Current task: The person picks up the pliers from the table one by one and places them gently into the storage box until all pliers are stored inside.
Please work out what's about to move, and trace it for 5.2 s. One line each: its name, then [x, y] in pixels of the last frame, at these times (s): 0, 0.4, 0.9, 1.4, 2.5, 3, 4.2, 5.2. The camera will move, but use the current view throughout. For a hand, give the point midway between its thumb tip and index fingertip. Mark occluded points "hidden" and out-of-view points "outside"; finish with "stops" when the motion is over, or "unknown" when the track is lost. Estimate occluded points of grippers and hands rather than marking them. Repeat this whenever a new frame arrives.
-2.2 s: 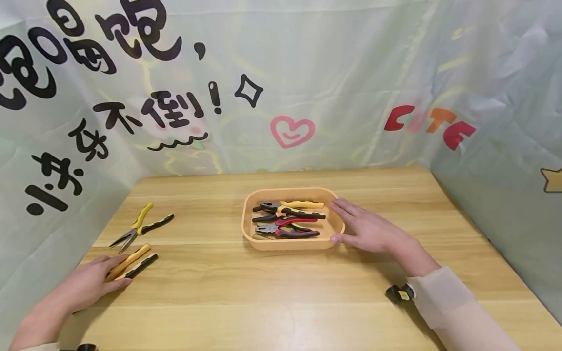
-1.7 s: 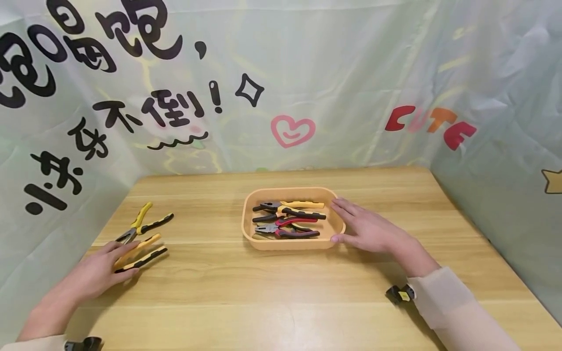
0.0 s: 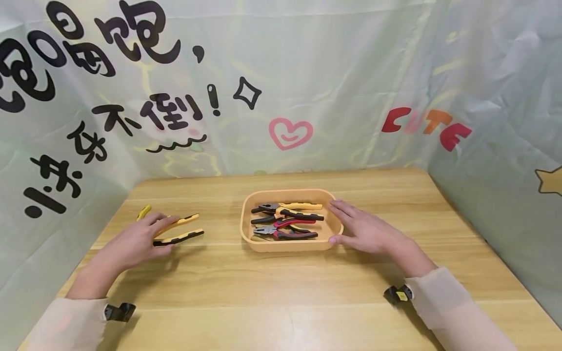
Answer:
orange and black combination pliers: [167, 232] [180, 227] [197, 223] [216, 221] [260, 217] [277, 219] [293, 226] [288, 225]
left hand: [179, 234] [193, 230] [211, 224] [227, 221] [267, 217] [284, 220] [303, 229] [284, 219]

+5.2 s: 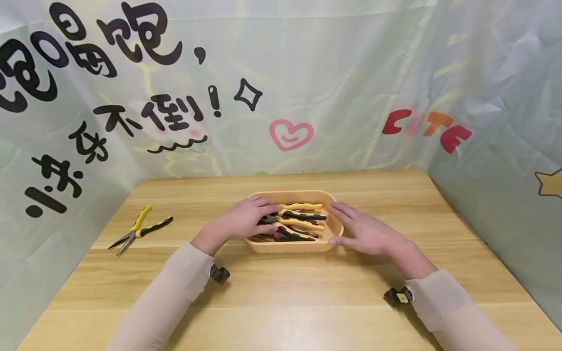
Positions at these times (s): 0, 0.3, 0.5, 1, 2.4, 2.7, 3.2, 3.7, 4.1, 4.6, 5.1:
yellow and black needle-nose pliers: [140, 230] [140, 230] [140, 230] [140, 230] hidden hidden [146, 224] stops
left hand: [284, 220] [271, 216] [262, 215] [242, 210] [179, 208] [169, 210] [157, 217] [154, 217] [154, 219] stops

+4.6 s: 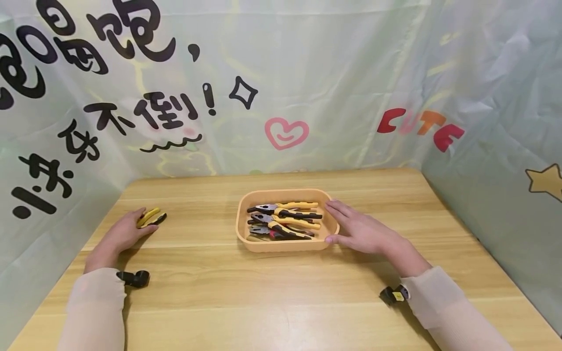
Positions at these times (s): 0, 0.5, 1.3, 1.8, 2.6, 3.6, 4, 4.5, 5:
yellow and black needle-nose pliers: [143, 222] [142, 223] [147, 216] [152, 213] [162, 211] [177, 210] [187, 210] [200, 208] [219, 204]
left hand: [154, 217] [152, 220] [156, 215] [163, 210] [174, 209] [191, 209] [202, 210] [216, 207] [235, 203]

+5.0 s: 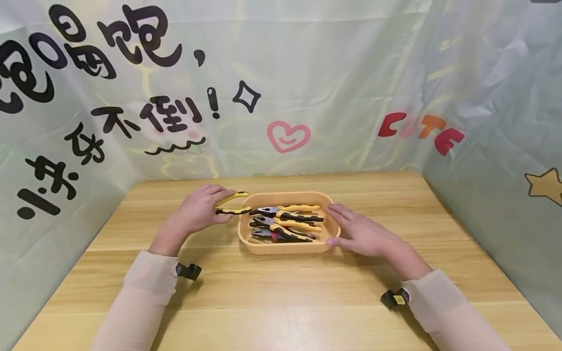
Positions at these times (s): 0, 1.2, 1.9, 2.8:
yellow and black needle-nose pliers: [222, 205] [269, 204] [288, 208] [284, 208]
left hand: [238, 205] [284, 208] [298, 210] [288, 209]

